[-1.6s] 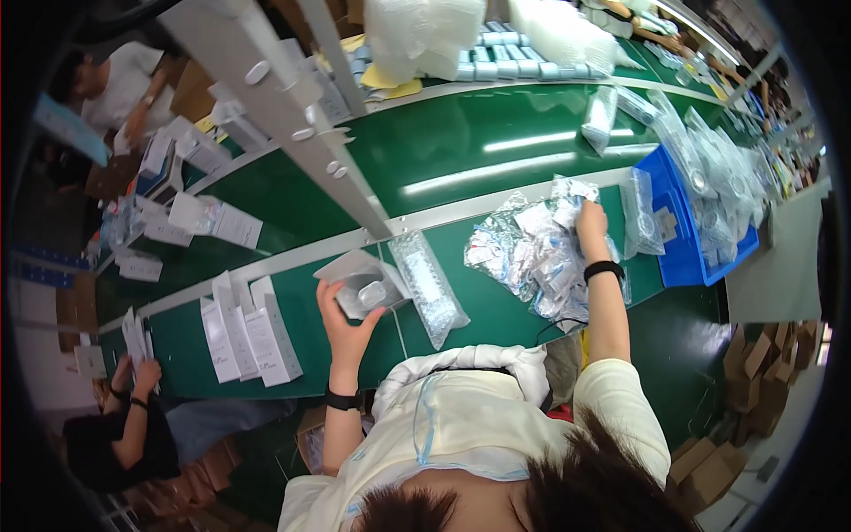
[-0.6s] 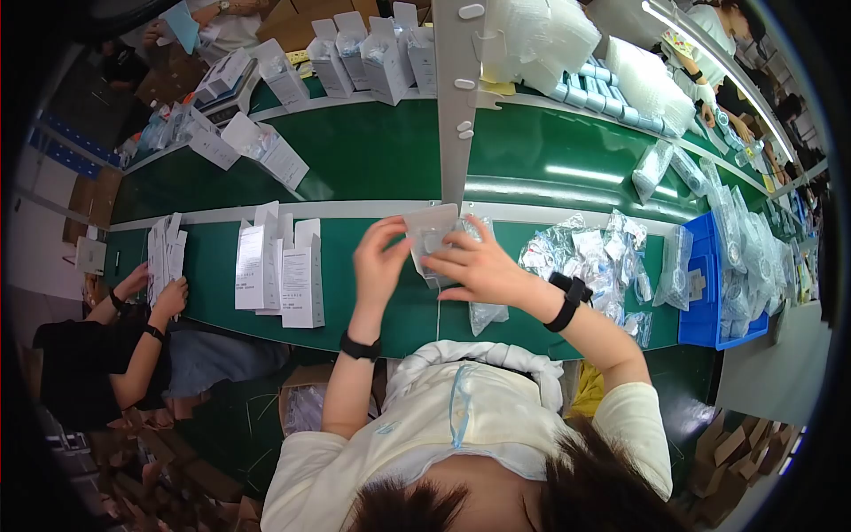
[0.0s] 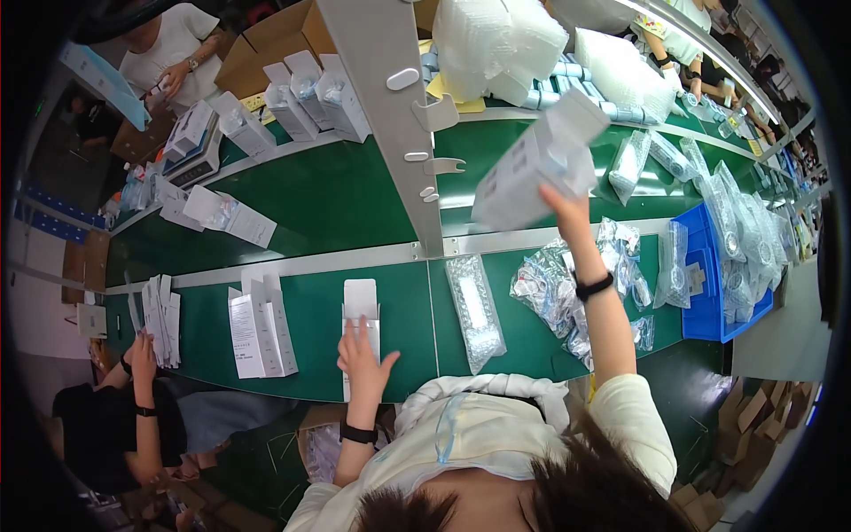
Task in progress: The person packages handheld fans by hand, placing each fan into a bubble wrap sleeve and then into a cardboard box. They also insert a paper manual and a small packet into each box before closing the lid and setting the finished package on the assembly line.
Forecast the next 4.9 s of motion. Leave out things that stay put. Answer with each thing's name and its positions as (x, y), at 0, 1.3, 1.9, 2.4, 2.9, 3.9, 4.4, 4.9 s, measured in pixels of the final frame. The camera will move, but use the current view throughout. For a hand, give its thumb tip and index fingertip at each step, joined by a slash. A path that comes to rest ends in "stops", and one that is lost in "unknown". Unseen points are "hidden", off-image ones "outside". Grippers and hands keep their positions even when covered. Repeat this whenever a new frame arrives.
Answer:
white cardboard box: (539, 166) (526, 183) stops
white cardboard box: (360, 332) (431, 314) (442, 296) (442, 301) (437, 305) (515, 167) (381, 179) (381, 179)
white cardboard box: (273, 326) (273, 326) (273, 326) (273, 326) (273, 326) (272, 325) (382, 331) (402, 336)
bubble-wrapped handheld fan: (475, 310) (483, 273) (451, 302) (450, 305) hidden hidden hidden hidden
bubble-wrapped handheld fan: (629, 165) (629, 165) (629, 165) (629, 165) (629, 165) (629, 165) (554, 164) (544, 187)
small clear accessory packet: hidden hidden (581, 256) (571, 251) (445, 306) (506, 172) (459, 148) hidden
left hand: (377, 354)/(352, 317) (452, 319)/(411, 302) (455, 325)/(416, 306) (452, 327)/(422, 302) (421, 300)/(413, 298) (272, 334)/(231, 297) (389, 361)/(345, 319) (416, 328)/(398, 292)
right hand: (536, 192)/(554, 155) (478, 269)/(517, 233) (577, 267)/(589, 246) (567, 249)/(571, 238) (487, 309)/(485, 308) (498, 199)/(532, 140) (531, 144)/(556, 134) (535, 173)/(557, 150)

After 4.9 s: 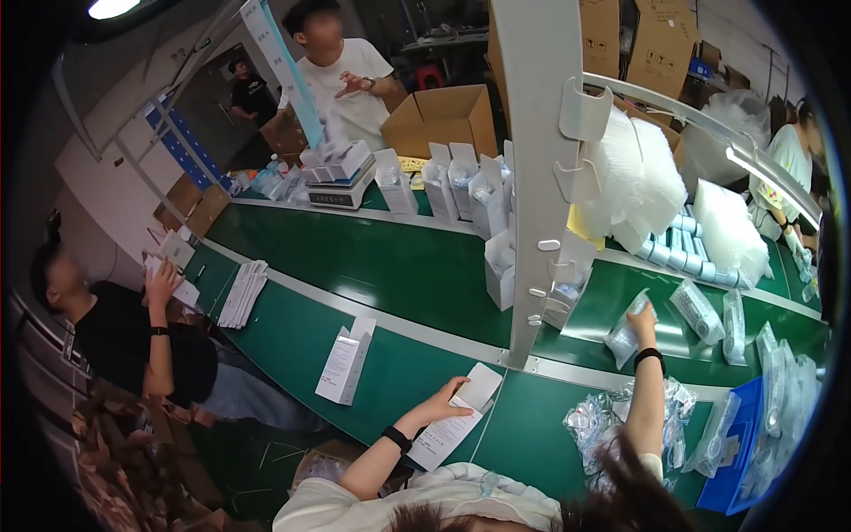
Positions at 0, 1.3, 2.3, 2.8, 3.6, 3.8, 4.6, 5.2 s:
white cardboard box: (455, 415) (508, 393) (508, 399) (510, 406) (554, 378) (617, 296) (557, 288) (557, 288)
white cardboard box: (344, 362) (344, 362) (344, 362) (344, 362) (414, 384) (468, 417) (499, 411) (545, 404)
bubble-wrapped handheld fan: (629, 330) (517, 397) hidden hidden hidden hidden hidden hidden
bubble-wrapped handheld fan: (697, 313) (697, 313) (697, 313) (697, 313) (697, 313) (697, 313) (623, 306) (622, 367)
small clear accessory packet: hidden (629, 404) (507, 408) (505, 418) (548, 387) (609, 303) (552, 293) hidden
left hand: (470, 414)/(469, 379) (503, 417)/(479, 384) (497, 399)/(494, 393) (445, 372)/(434, 353) (407, 417)/(390, 365) (447, 423)/(432, 371) (480, 437)/(492, 395) (553, 415)/(537, 383)
right hand: (627, 315)/(652, 297) (621, 412)/(635, 397) (513, 438)/(515, 427) (504, 439)/(518, 410) (537, 413)/(565, 368) (592, 329)/(620, 294) (614, 313)/(620, 278) (588, 374)/(656, 370)

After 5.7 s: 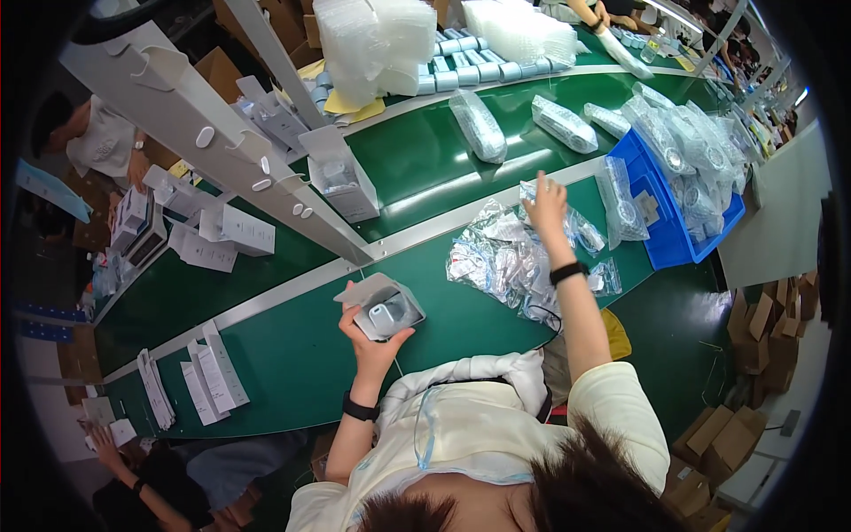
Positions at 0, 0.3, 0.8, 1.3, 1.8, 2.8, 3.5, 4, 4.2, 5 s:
white cardboard box: (383, 309) (380, 308) (369, 299) (363, 307) (377, 274) (234, 208) stops
white cardboard box: (222, 368) (222, 368) (222, 368) (222, 368) (221, 375) (319, 345) (407, 291) (406, 283) (402, 289) (382, 303)
bubble-wrapped handheld fan: (477, 126) (477, 126) (477, 126) (477, 126) (477, 126) (427, 157) (458, 279) (444, 252) (426, 255) (383, 298)
small clear accessory packet: (535, 199) (528, 201) (384, 324) (385, 303) (404, 282) (379, 151) hidden hidden hidden hidden
small clear accessory packet: hidden hidden hidden hidden hidden hidden (561, 228) (561, 228) (561, 228) (567, 207)
left hand: (411, 328)/(357, 306) (394, 327)/(376, 315) (375, 301)/(365, 302) (371, 301)/(366, 299) (236, 373)/(212, 356) (344, 374)/(286, 334) (423, 331)/(384, 263) (433, 308)/(390, 283) (438, 304)/(388, 286) (383, 316)/(367, 309)
right hand: (525, 204)/(538, 178) (537, 209)/(540, 190) (402, 320)/(399, 312) (410, 345)/(394, 326) (424, 307)/(412, 240) (418, 155)/(429, 117) (460, 261)/(458, 226) (459, 241)/(501, 215) (419, 268)/(442, 243) (555, 217)/(563, 197)

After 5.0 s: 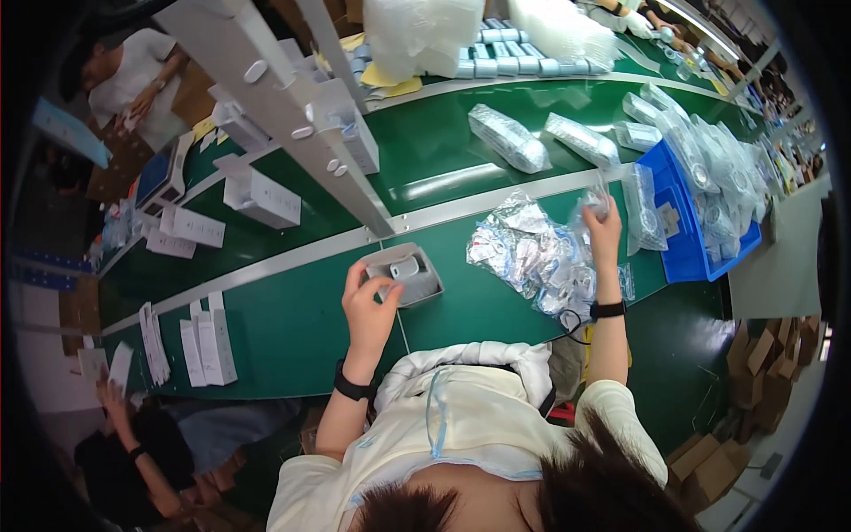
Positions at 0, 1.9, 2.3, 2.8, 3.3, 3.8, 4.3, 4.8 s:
white cardboard box: (403, 275) (359, 238) (358, 129) (276, 182) stops
white cardboard box: (218, 342) (270, 329) (310, 321) (309, 322) (365, 261) (413, 290) (427, 281) (429, 268)
white cardboard box: (194, 347) (245, 336) (278, 338) stops
white cardboard box: hidden (219, 333) (244, 331) (253, 333) stops
bubble-wrapped handheld fan: (508, 138) (508, 138) (508, 138) (456, 160) (471, 243) (485, 264) (451, 233) (417, 229)
small clear accessory packet: (594, 205) (439, 233) (396, 134) (386, 143) hidden hidden hidden hidden
left hand: (400, 290)/(386, 280) (233, 347)/(206, 345) (329, 318)/(296, 296) (323, 326)/(303, 309) (401, 294)/(355, 270) (415, 308)/(385, 240) (435, 305)/(400, 270) (449, 294)/(414, 279)
right hand: (581, 214)/(591, 195) (429, 270)/(435, 220) (400, 153)/(414, 119) (435, 165)/(435, 127) (475, 217)/(463, 187) (497, 242)/(481, 227) (472, 234)/(513, 204) (433, 260)/(451, 228)

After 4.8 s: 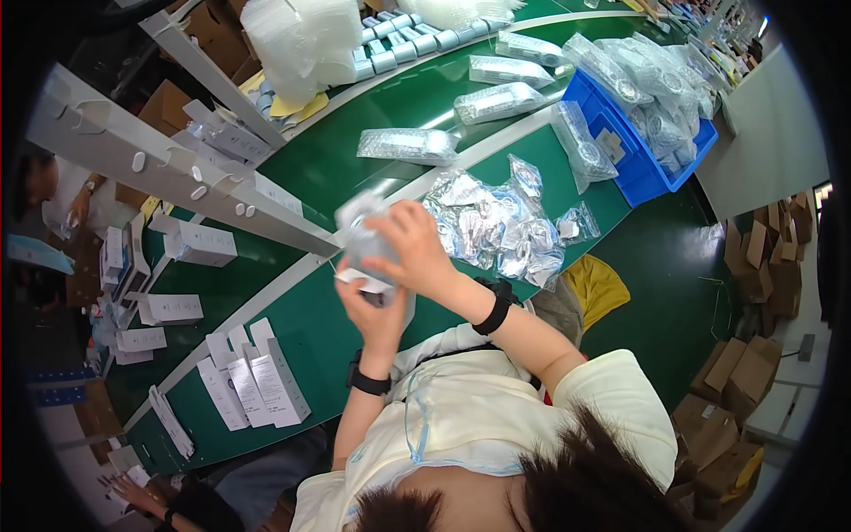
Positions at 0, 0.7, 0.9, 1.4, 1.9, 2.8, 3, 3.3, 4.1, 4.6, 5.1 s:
white cardboard box: (376, 266) (328, 284) (326, 286) (300, 291) (336, 205) (298, 128) stops
white cardboard box: (278, 375) (278, 375) (278, 375) (278, 375) (278, 375) (356, 336) (364, 339) (343, 311) (349, 253) (360, 264) (368, 253)
bubble-wrapped handheld fan: (371, 233) (332, 284) (336, 280) hidden hidden hidden hidden hidden hidden hidden hidden
bubble-wrapped handheld fan: (407, 145) (407, 145) (407, 145) (407, 145) (407, 145) (361, 180) (360, 193) (370, 175) (362, 250) (368, 267) hidden
small clear accessory packet: (576, 223) (557, 188) (386, 259) (326, 290) (381, 196) (308, 106) (308, 106) (308, 106) hidden hidden hidden
small clear accessory packet: hidden hidden hidden hidden hidden hidden hidden hidden hidden (483, 174) (380, 261)
left hand: (410, 285)/(369, 281) (338, 299)/(316, 292) (329, 292)/(317, 298) (323, 292)/(311, 299) (320, 284)/(287, 271) (357, 328)/(324, 306) (369, 336)/(339, 308) (359, 315)/(319, 280) (388, 281)/(344, 278) (379, 286)/(357, 278) (372, 278)/(364, 278)
right hand: (380, 258)/(385, 222) (543, 192)/(564, 171) (392, 259)/(403, 238) (363, 315)/(355, 289) (397, 220)/(390, 167) (368, 187)/(368, 163) (368, 199)/(353, 172) (386, 171)/(386, 113) (384, 269)/(368, 249) (478, 176)/(477, 165) (393, 270)/(386, 255)

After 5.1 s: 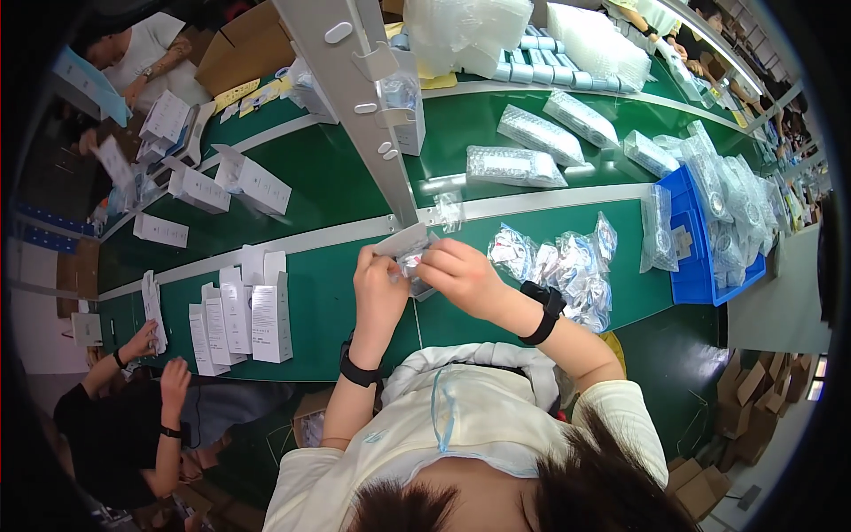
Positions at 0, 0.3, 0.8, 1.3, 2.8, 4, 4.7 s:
white cardboard box: (410, 259) (412, 254) (322, 168) (311, 176) stops
white cardboard box: (271, 313) (271, 313) (271, 313) (289, 309) (423, 262) (441, 265) (398, 260)
bubble-wrapped handheld fan: (515, 166) (515, 166) (504, 167) (510, 165) (517, 207) (472, 256) hidden
small clear accessory packet: (415, 261) (417, 269) (311, 184) (298, 179) hidden hidden hidden
small clear accessory packet: hidden hidden hidden hidden hidden (529, 235) (401, 255)
left hand: (400, 275)/(394, 272) (409, 269)/(398, 267) (297, 182)/(289, 184) (296, 311)/(273, 281) (462, 279)/(434, 260) (437, 270)/(429, 263) (377, 252)/(371, 252)
right hand: (426, 281)/(426, 266) (438, 294)/(431, 270) (506, 176)/(496, 146) (514, 177)/(519, 150) (478, 216)/(520, 182) (530, 236)/(535, 212) (492, 258)/(491, 237)

